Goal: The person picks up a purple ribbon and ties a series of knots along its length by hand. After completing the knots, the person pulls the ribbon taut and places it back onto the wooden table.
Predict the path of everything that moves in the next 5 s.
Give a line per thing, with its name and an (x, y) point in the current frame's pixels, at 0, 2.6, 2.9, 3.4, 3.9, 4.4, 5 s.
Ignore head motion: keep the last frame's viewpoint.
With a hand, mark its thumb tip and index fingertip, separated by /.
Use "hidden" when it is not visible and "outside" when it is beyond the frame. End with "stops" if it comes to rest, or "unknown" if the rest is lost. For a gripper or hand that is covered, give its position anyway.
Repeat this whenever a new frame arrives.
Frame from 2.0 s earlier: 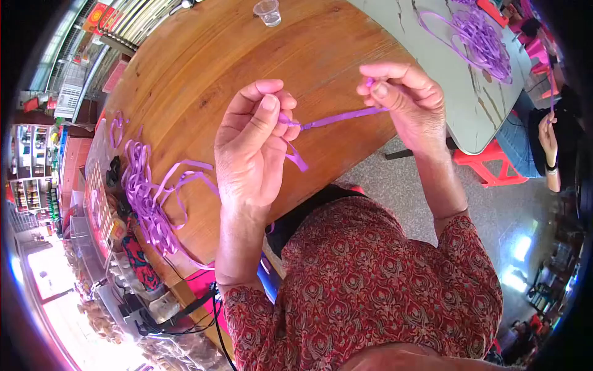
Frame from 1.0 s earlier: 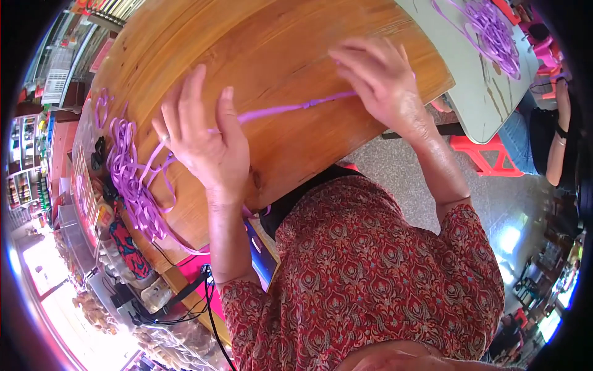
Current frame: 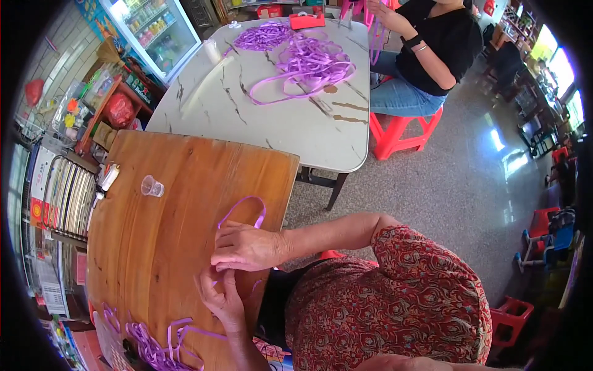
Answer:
purple ribbon with beads: (241, 201) (223, 230) (219, 254) (229, 297) stops
left hand: (225, 270)/(215, 265) (148, 370)/(142, 363) (154, 343)/(154, 339) (187, 308)/(185, 299) (200, 298)/(198, 292) (205, 291)/(197, 288) (211, 289)/(201, 291)
right hand: (224, 270)/(221, 262) (305, 117)/(298, 120) (313, 94)/(298, 90) (227, 220)/(213, 216) (206, 275)/(190, 272) (213, 281)/(196, 276) (213, 283)/(202, 282)

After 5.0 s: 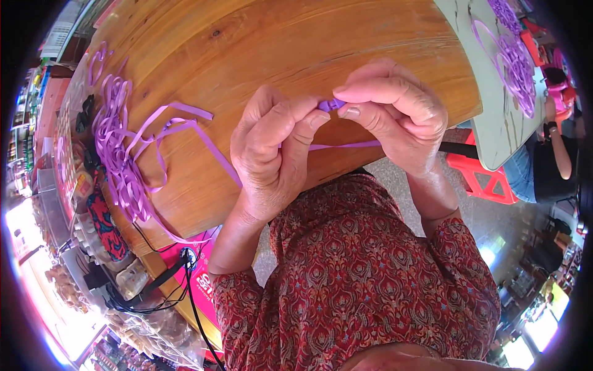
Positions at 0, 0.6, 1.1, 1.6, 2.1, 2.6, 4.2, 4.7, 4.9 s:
purple ribbon with beads: (345, 146) (351, 144) (338, 138) (312, 137) (392, 95) (364, 156) hidden hidden hidden
left hand: (322, 111)/(318, 100) (340, 130)/(338, 117) (334, 145)/(329, 131) (318, 142)/(317, 134) (251, 113)/(262, 111) (302, 107)/(312, 99) (293, 100)/(290, 98) (178, 130)/(171, 130) (140, 148)/(136, 146)
right hand: (343, 109)/(342, 92) (356, 127)/(349, 106) (351, 147)/(340, 123) (333, 141)/(325, 125) (279, 125)/(274, 110) (347, 106)/(332, 77) (537, 58)/(542, 47) (427, 60)/(420, 50) (413, 65)/(404, 56)

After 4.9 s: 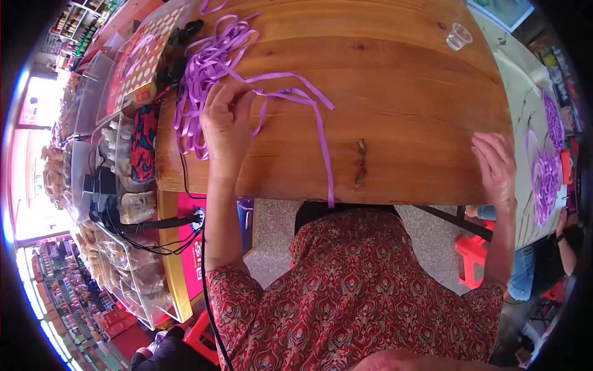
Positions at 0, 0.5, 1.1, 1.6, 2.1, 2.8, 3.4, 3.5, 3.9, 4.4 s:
purple ribbon with beads: (308, 101) (300, 98) (261, 54) (393, 128) (424, 132) (440, 195) (391, 139) (389, 139) (383, 136) (386, 135)
left hand: (253, 92)/(251, 88) (285, 97)/(285, 90) (256, 56)/(251, 51) (378, 127)/(382, 114) (292, 89)/(296, 81) (421, 146)/(425, 149) (416, 165)/(414, 161) (418, 164)/(416, 160) (423, 159)/(423, 158) (423, 157)/(424, 151)
right hand: (480, 149)/(478, 140) (454, 162)/(455, 154) (435, 159)/(435, 148) (382, 145)/(390, 101) (460, 164)/(458, 154) (446, 180)/(458, 165) (440, 184)/(445, 173) (443, 183)/(449, 171) (441, 184)/(448, 171) (442, 197)/(443, 188)

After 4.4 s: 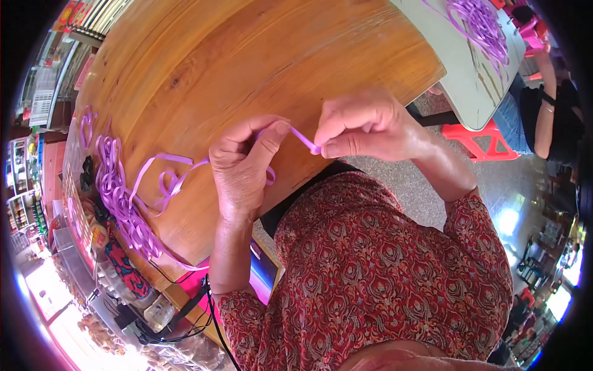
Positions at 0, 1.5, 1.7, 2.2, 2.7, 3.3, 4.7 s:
purple ribbon with beads: (206, 162) (220, 163) (221, 161) (220, 164) (279, 177) (218, 157) (211, 157)
left hand: (278, 129)/(277, 121) (288, 126)/(284, 110) (293, 128)/(288, 112) (293, 131)/(290, 118) (273, 140)/(271, 131) (294, 134)/(291, 130) (272, 141)/(269, 128)
right hand: (328, 152)/(319, 144) (303, 124)/(281, 106) (305, 124)/(285, 109) (313, 129)/(299, 106) (306, 139)/(297, 121) (324, 129)/(314, 113) (298, 126)/(291, 121)

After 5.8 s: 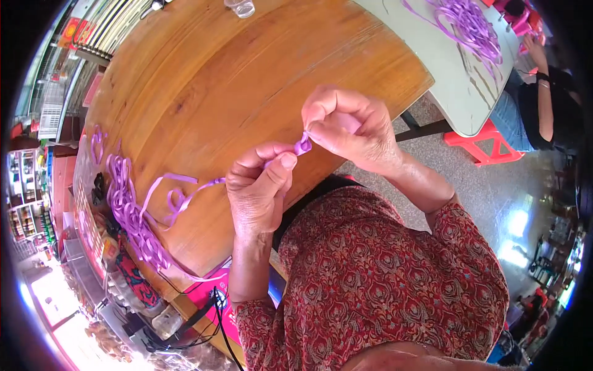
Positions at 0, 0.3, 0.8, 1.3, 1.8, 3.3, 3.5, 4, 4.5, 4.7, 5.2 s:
purple ribbon with beads: (221, 181) (214, 177) (205, 189) (208, 187) (203, 184) (204, 183) (213, 185) (217, 181) (215, 183) (218, 182) (212, 184)
left hand: (284, 154)/(287, 144) (276, 154)/(276, 144) (281, 157)/(285, 151) (281, 162)/(277, 148) (267, 153)/(265, 147) (272, 154)/(272, 146) (288, 157)/(290, 153) (293, 180)/(292, 179) (302, 176)/(299, 174) (294, 178)/(292, 178) (274, 177)/(273, 175)
right hand: (314, 134)/(311, 127) (308, 146)/(294, 115) (304, 162)/(280, 146) (290, 142)/(277, 142) (291, 143)/(272, 123) (299, 168)/(266, 143) (315, 152)/(294, 140) (330, 154)/(319, 145) (325, 173)/(312, 154) (336, 158)/(328, 145) (319, 169)/(288, 132)

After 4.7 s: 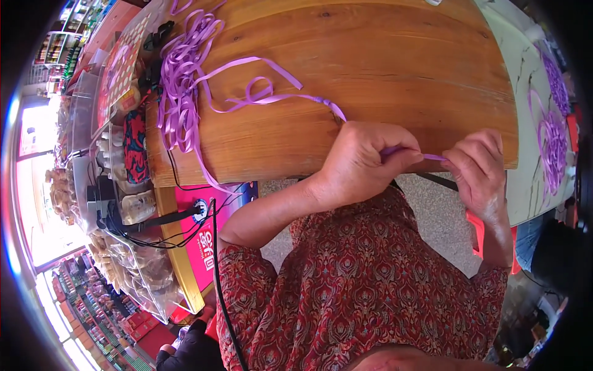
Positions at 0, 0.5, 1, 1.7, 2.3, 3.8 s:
purple ribbon with beads: (332, 106) (344, 103) (332, 107) (295, 91) (280, 96) (337, 98)
left hand: (414, 157)/(412, 155) (403, 143)/(403, 140) (421, 154)/(421, 151) (385, 122)/(385, 119) (368, 95)/(365, 90) (411, 109)/(414, 97)
right hand: (447, 166)/(454, 153) (436, 165)/(445, 121) (442, 164)/(443, 142) (403, 138)/(401, 109) (415, 135)/(414, 124) (422, 113)/(425, 94)

